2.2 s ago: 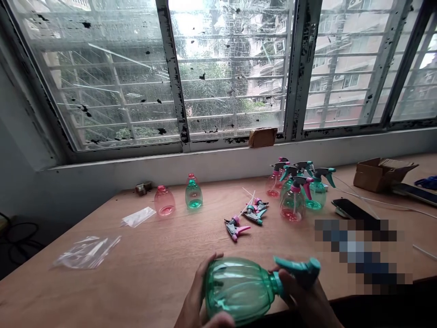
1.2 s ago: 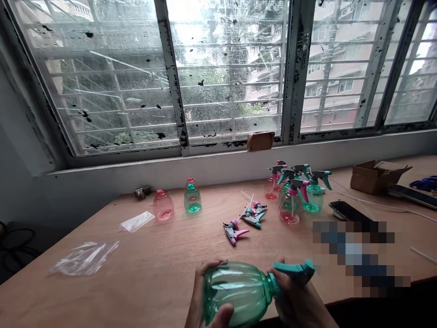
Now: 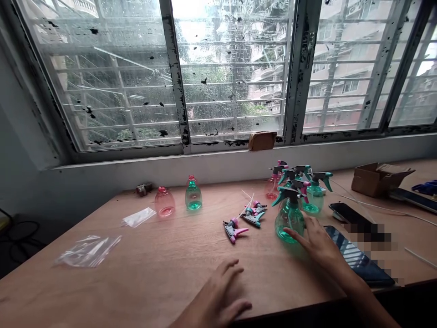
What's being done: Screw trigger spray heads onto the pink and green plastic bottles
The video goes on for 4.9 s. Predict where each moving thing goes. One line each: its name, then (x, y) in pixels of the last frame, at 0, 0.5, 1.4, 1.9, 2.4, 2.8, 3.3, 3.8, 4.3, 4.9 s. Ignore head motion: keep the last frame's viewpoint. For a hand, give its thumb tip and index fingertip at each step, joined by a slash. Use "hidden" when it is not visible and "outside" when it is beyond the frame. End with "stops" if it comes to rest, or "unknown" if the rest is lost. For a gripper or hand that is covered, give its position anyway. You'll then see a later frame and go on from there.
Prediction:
green spray bottle with teal trigger head: (290, 219) (286, 204) stops
green plastic bottle: (193, 197) (193, 195) (199, 258) (206, 262) (211, 263) (210, 256) (209, 258) (223, 265) (232, 265) (231, 269)
teal and grey trigger spray head: (251, 218) (251, 218) (248, 217) (253, 210) (289, 236) (294, 238) (293, 240) (268, 256) (277, 264) (275, 270)
left hand: (246, 300)/(246, 269) (195, 189)/(192, 183) (207, 264)/(187, 237) (216, 282)/(198, 242) (217, 288)/(201, 249) (202, 261)/(198, 251) (187, 255)/(201, 249) (198, 268)/(203, 244) (225, 292)/(211, 243) (227, 295)/(208, 242)
right hand: (287, 227)/(297, 212) (283, 211)/(297, 201) (247, 225)/(241, 216) (253, 215)/(250, 205) (291, 243)/(288, 229) (302, 236)/(293, 236) (300, 237)/(291, 238) (275, 256)/(266, 249) (264, 269)/(264, 254) (261, 277)/(260, 264)

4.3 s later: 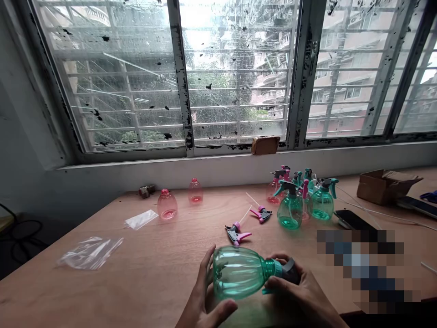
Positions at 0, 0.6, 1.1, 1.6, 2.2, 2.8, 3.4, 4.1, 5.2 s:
teal and grey trigger spray head: (285, 272) (282, 278) (283, 275) (284, 275) (283, 276) (284, 279) (279, 284) (285, 279) (282, 281)
left hand: (230, 300)/(215, 248) (232, 303)/(212, 247) (233, 296)/(215, 247) (229, 288)/(217, 248) (231, 292)/(216, 247) (234, 297)/(215, 246) (223, 267)/(221, 258) (229, 289)/(221, 250) (230, 292)/(217, 249)
right hand: (270, 278)/(269, 262) (267, 285)/(266, 272) (270, 276)/(269, 269) (269, 277)/(269, 270) (268, 279)/(267, 271) (269, 282)/(268, 275) (263, 293)/(263, 276) (270, 283)/(267, 275) (268, 286)/(264, 272)

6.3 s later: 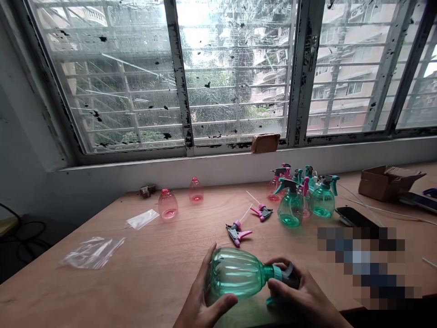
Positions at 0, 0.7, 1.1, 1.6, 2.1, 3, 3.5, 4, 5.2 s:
left hand: (232, 291)/(216, 245) (232, 293)/(219, 247) (233, 296)/(218, 246) (233, 294)/(221, 248) (228, 284)/(222, 248) (228, 282)/(227, 249) (228, 282)/(225, 248) (228, 284)/(221, 248) (236, 297)/(217, 245)

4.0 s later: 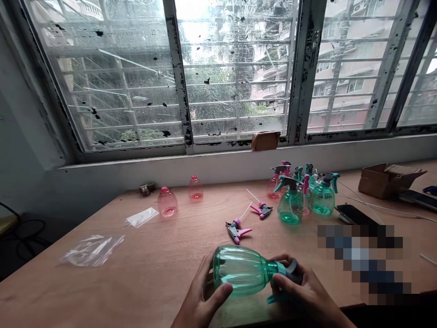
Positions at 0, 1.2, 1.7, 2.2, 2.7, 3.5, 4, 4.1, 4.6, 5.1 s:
left hand: (228, 282)/(220, 246) (236, 295)/(217, 243) (233, 292)/(219, 244) (232, 287)/(222, 246) (238, 304)/(219, 246) (237, 297)/(217, 244) (234, 293)/(222, 247) (235, 293)/(221, 247) (239, 300)/(216, 244) (229, 290)/(216, 244)

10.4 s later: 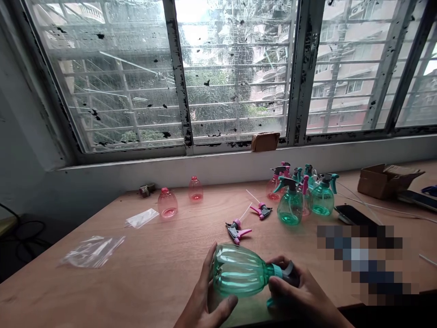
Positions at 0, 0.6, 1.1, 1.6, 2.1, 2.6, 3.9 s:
left hand: (231, 293)/(217, 245) (234, 293)/(218, 246) (228, 279)/(221, 248) (222, 269)/(216, 247) (228, 287)/(215, 245) stops

